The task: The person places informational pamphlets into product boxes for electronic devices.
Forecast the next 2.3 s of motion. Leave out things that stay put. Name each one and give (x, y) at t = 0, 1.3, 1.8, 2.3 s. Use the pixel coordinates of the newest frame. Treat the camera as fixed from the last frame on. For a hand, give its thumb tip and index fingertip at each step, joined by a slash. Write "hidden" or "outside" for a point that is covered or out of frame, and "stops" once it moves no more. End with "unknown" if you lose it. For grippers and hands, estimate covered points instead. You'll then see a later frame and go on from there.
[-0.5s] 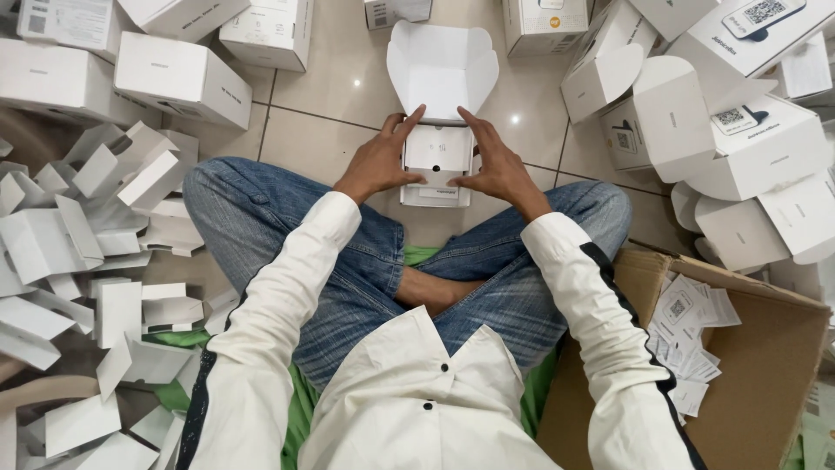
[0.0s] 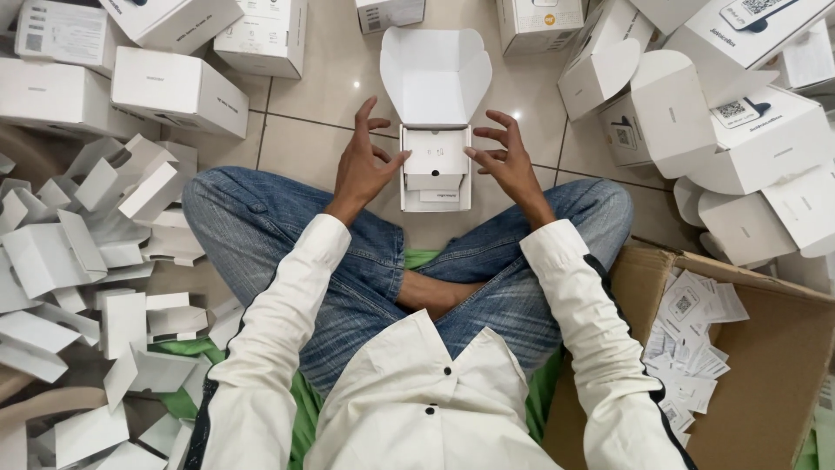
white product box with hinged lid: (436, 151) (446, 164) stops
left hand: (409, 157)/(370, 95) (424, 179)/(416, 109) (423, 187)/(418, 119) (424, 184)/(419, 121)
right hand: (467, 150)/(491, 109) (467, 166)/(479, 118) (467, 169)/(477, 127) (465, 176)/(479, 129)

